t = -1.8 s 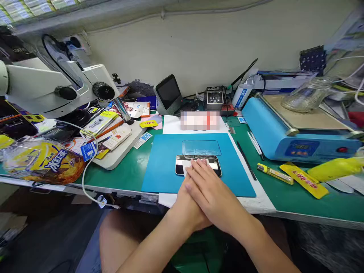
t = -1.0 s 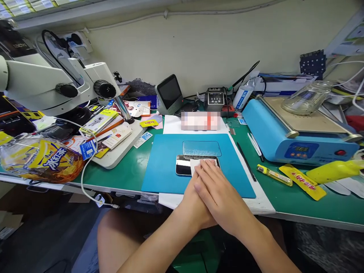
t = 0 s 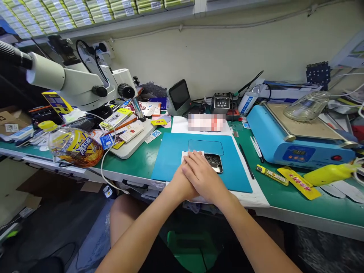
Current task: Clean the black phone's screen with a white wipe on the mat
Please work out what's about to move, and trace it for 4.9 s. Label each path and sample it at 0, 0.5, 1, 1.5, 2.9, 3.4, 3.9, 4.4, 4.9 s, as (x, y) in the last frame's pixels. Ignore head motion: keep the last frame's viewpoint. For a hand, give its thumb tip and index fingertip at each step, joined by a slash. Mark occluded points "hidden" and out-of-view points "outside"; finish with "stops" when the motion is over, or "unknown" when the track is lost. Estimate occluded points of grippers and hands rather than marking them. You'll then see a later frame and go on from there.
white wipe: (191, 161) (179, 163) (168, 156) (157, 150) stops
clear glass screen protector: (206, 147) (206, 147) (206, 147) (206, 147) (207, 145) (202, 159) stops
right hand: (183, 169)/(181, 158) (219, 148)/(213, 136) (216, 156)/(213, 143) (213, 147)/(213, 141) (243, 156)/(228, 134) (214, 175)/(212, 153) (212, 172)/(209, 153) stops

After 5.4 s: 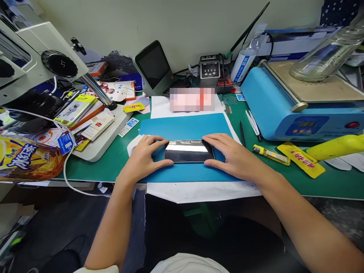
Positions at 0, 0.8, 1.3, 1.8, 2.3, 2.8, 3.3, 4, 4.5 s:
white wipe: (134, 145) (134, 145) (147, 138) (151, 141) (178, 145) (180, 145) (190, 145) (195, 148) (184, 142)
left hand: (172, 159)/(171, 141) (172, 159)/(171, 140) (153, 146)/(156, 140) (151, 145)/(156, 146) (178, 151)/(184, 151) (186, 160)/(192, 150) (196, 163)/(202, 155) (206, 170)/(210, 160) (195, 160)/(199, 148)
right hand: (204, 161)/(199, 139) (203, 163)/(200, 139) (203, 164)/(203, 132) stops

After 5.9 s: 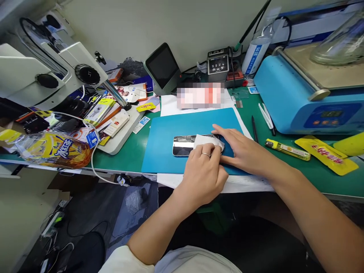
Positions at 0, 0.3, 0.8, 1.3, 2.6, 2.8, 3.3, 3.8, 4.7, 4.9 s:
white wipe: (207, 143) (183, 142) (183, 147) (186, 139) (199, 134) (195, 138) (207, 143) (206, 133) (200, 141) (204, 136)
left hand: (218, 161)/(221, 149) (186, 156)/(194, 148) (182, 164)/(190, 154) (193, 158)/(198, 143) (207, 149)/(211, 141) (205, 155)/(210, 145) (215, 161)/(218, 151) (219, 150)/(219, 140) (211, 164)/(214, 150) (212, 155)/(215, 144)

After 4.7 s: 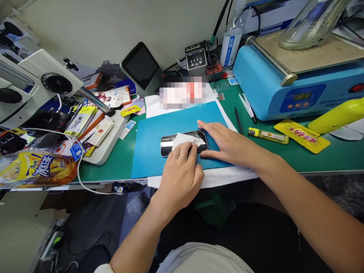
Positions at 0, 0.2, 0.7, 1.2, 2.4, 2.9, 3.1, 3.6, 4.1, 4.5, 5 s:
white wipe: (184, 140) (188, 135) (183, 144) (189, 139) (149, 144) (147, 140) (147, 140) (149, 146) (156, 149) (166, 144) (188, 140)
left hand: (197, 162)/(200, 147) (198, 152)/(200, 141) (197, 165)/(199, 148) (199, 159)/(203, 146) (146, 151)/(153, 150) (158, 156)/(159, 144) (156, 152)/(156, 142) (148, 151)/(153, 147) (169, 160)/(170, 149) (196, 162)/(186, 142) (229, 171)/(211, 141)
right hand: (199, 154)/(195, 123) (199, 154)/(195, 123) (199, 155)/(194, 122) (199, 155)/(195, 122) (199, 153)/(197, 126) (173, 155)/(173, 134) (174, 157)/(174, 134) (196, 153)/(198, 127) (207, 149)/(207, 127) (208, 149)/(208, 126) (210, 146)/(210, 126)

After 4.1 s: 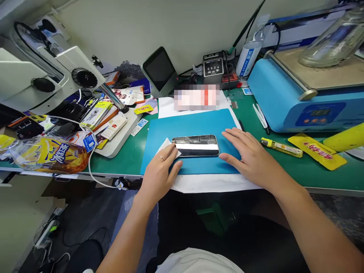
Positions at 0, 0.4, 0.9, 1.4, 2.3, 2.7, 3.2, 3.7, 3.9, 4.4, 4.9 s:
white wipe: (169, 148) (178, 145) (201, 143) (196, 141) (216, 152) (212, 148) (180, 146) (162, 143) (163, 145) stops
left hand: (181, 161)/(182, 150) (207, 165)/(198, 144) (242, 178)/(223, 146) (230, 166)/(217, 140) (230, 171)/(219, 146) (229, 169)/(216, 143) (178, 152)/(182, 145) (156, 142)/(163, 143) (158, 145)/(165, 147) (170, 152)/(171, 143) (173, 155)/(174, 147)
right hand: (220, 154)/(221, 132) (221, 153)/(222, 131) (223, 151)/(223, 132) (222, 152)/(222, 131) (223, 151)/(223, 131) (224, 151)/(223, 132) (222, 151)/(226, 130) (258, 137)/(271, 106) (293, 135)/(269, 106) (170, 147)/(174, 136) (164, 148)/(175, 142)

